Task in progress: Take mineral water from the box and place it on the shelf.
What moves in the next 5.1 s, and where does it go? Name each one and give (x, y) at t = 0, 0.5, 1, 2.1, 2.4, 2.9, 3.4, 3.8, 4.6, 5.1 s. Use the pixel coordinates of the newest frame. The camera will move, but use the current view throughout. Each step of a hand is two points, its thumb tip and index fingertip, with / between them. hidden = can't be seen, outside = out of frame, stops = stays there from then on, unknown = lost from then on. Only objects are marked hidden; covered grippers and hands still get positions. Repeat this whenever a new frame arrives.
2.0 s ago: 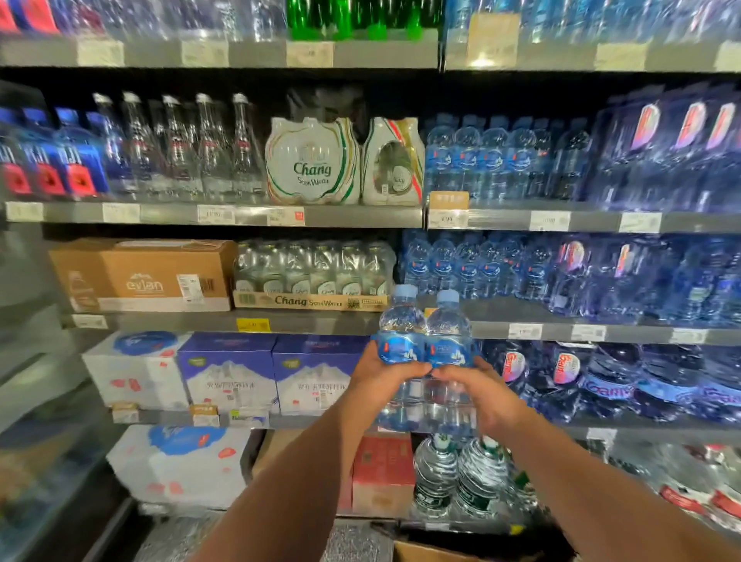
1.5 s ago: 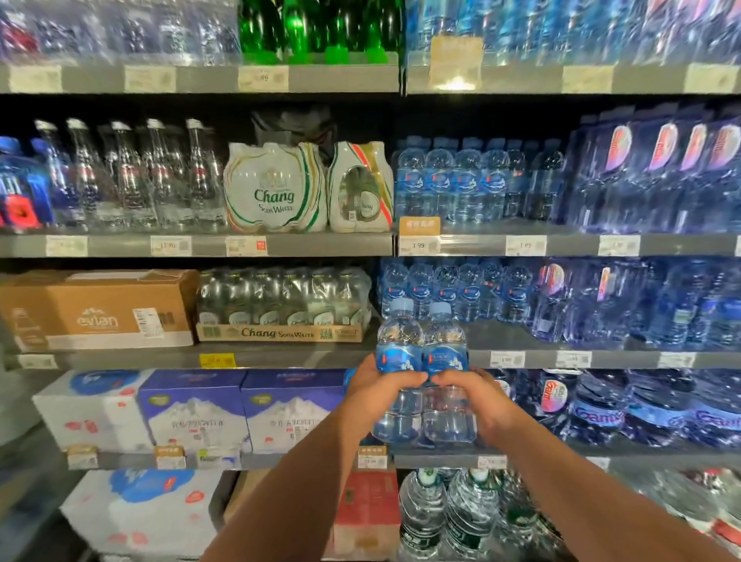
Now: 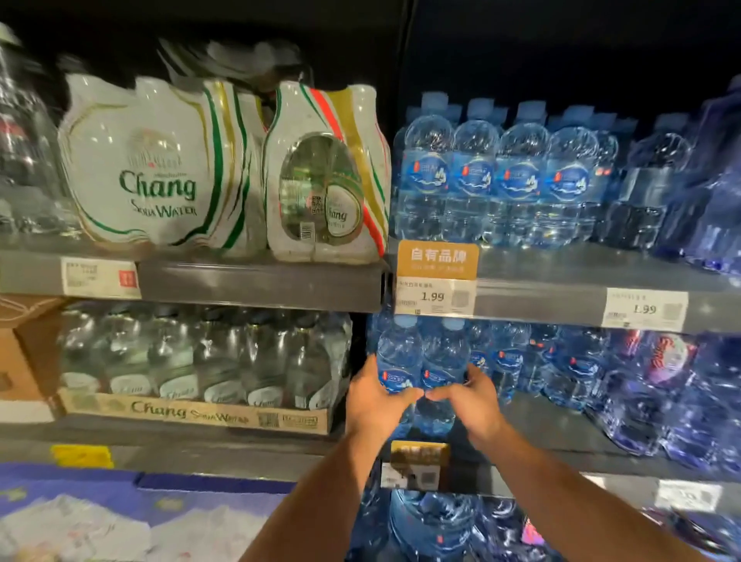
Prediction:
left hand: (421, 394)/(395, 361) (415, 425)/(386, 380) (407, 410)/(382, 387) outside outside outside outside outside outside outside
right hand: (426, 400)/(438, 370) (416, 421)/(441, 390) (429, 420)/(439, 404) outside outside outside outside outside outside outside

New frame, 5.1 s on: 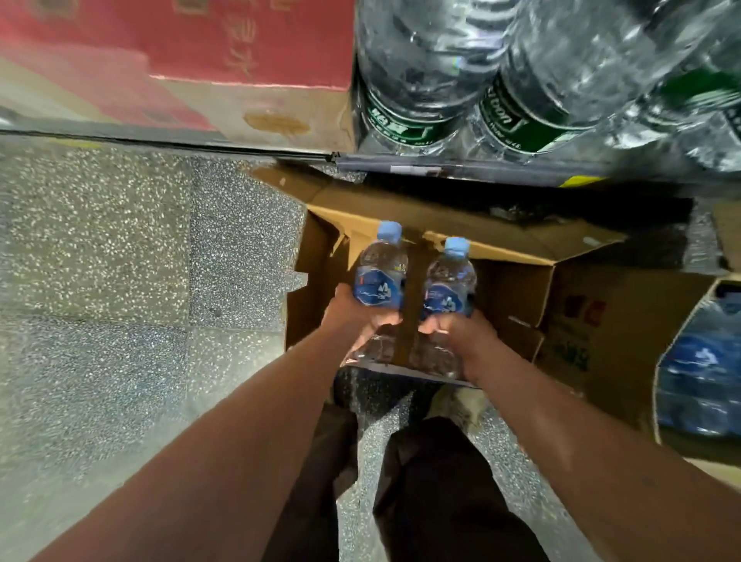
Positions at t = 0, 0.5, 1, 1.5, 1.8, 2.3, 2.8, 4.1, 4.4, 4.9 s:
small blue-label water bottle: (379, 290) (353, 370) hidden hidden hidden hidden hidden hidden hidden hidden
small blue-label water bottle: (446, 305) (469, 382) hidden hidden hidden hidden hidden hidden hidden hidden
left hand: (404, 319)/(367, 298) (429, 429)/(356, 342) unknown
right hand: (411, 325)/(428, 320) (416, 466)/(406, 402) unknown

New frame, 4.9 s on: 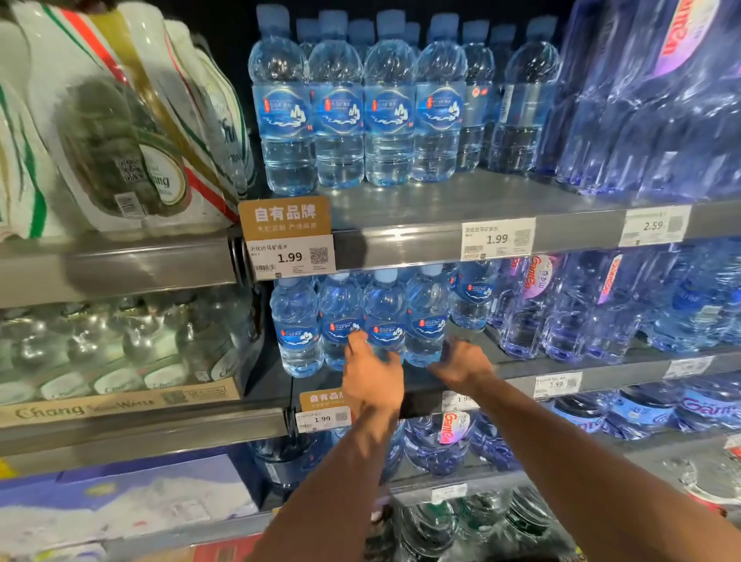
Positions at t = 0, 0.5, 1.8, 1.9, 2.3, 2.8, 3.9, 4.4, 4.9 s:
left hand: (388, 348)/(366, 337) (458, 460)/(446, 451) outside outside outside outside outside outside outside
right hand: (426, 359)/(437, 361) (504, 458)/(503, 424) outside outside outside outside outside outside outside

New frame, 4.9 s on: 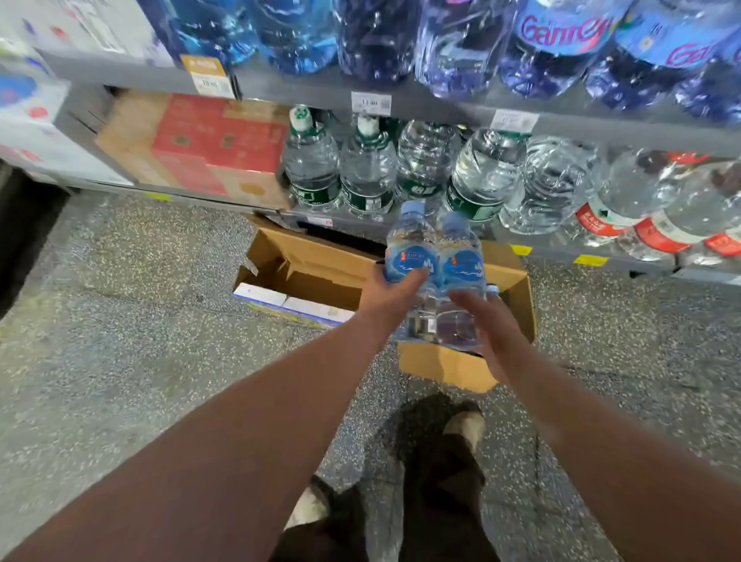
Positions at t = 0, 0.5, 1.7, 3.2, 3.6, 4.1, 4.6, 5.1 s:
small blue-label water bottle: (412, 270) outside outside outside outside outside stops
small blue-label water bottle: (461, 278) (371, 2) outside outside outside outside outside outside
left hand: (422, 269)/(400, 272) outside outside outside outside outside outside outside
right hand: (437, 293)/(447, 286) outside/(365, 42) outside outside outside outside outside outside

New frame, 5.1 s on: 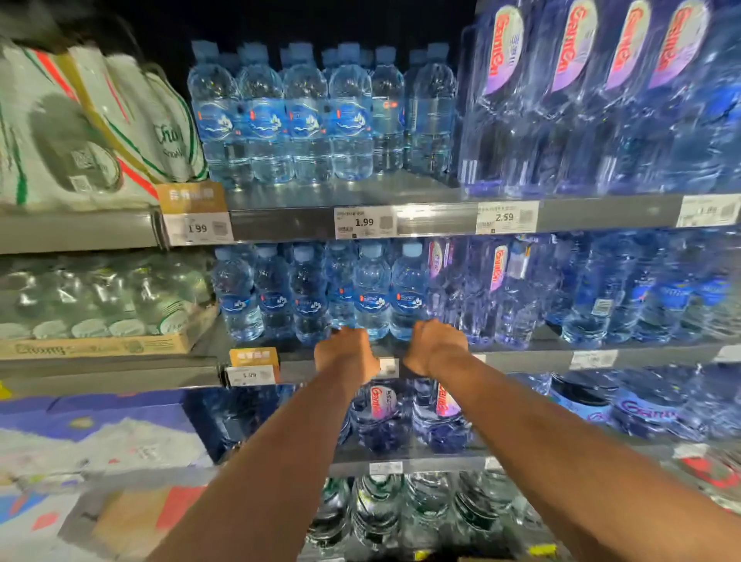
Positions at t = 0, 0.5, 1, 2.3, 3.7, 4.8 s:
left hand: (365, 356)/(356, 344) (375, 401)/(359, 392) outside/(376, 539) outside outside outside
right hand: (419, 353)/(426, 341) (425, 395)/(436, 375) outside/(468, 542) outside outside outside

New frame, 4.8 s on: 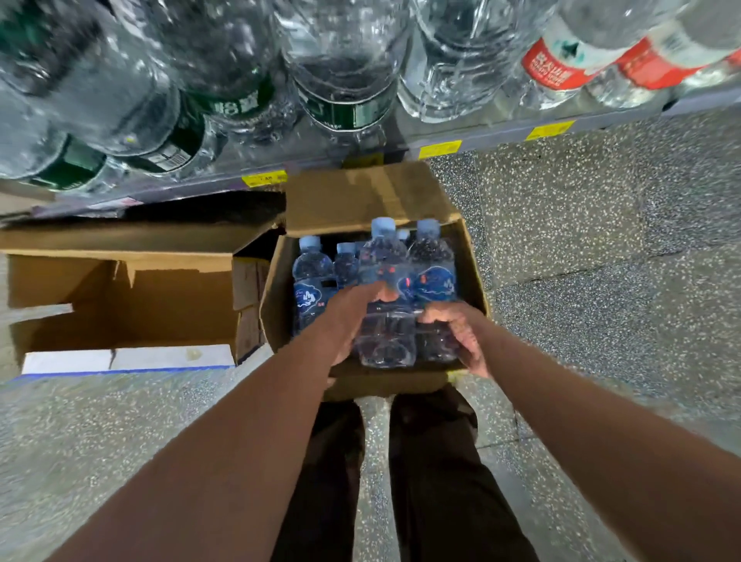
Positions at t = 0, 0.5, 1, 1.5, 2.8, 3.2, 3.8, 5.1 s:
small blue-label water bottle: (386, 292) (330, 299) hidden hidden hidden hidden hidden hidden
left hand: (408, 294)/(397, 297) (379, 302)/(352, 274) unknown
right hand: (410, 319)/(410, 315) (370, 374)/(385, 297) unknown

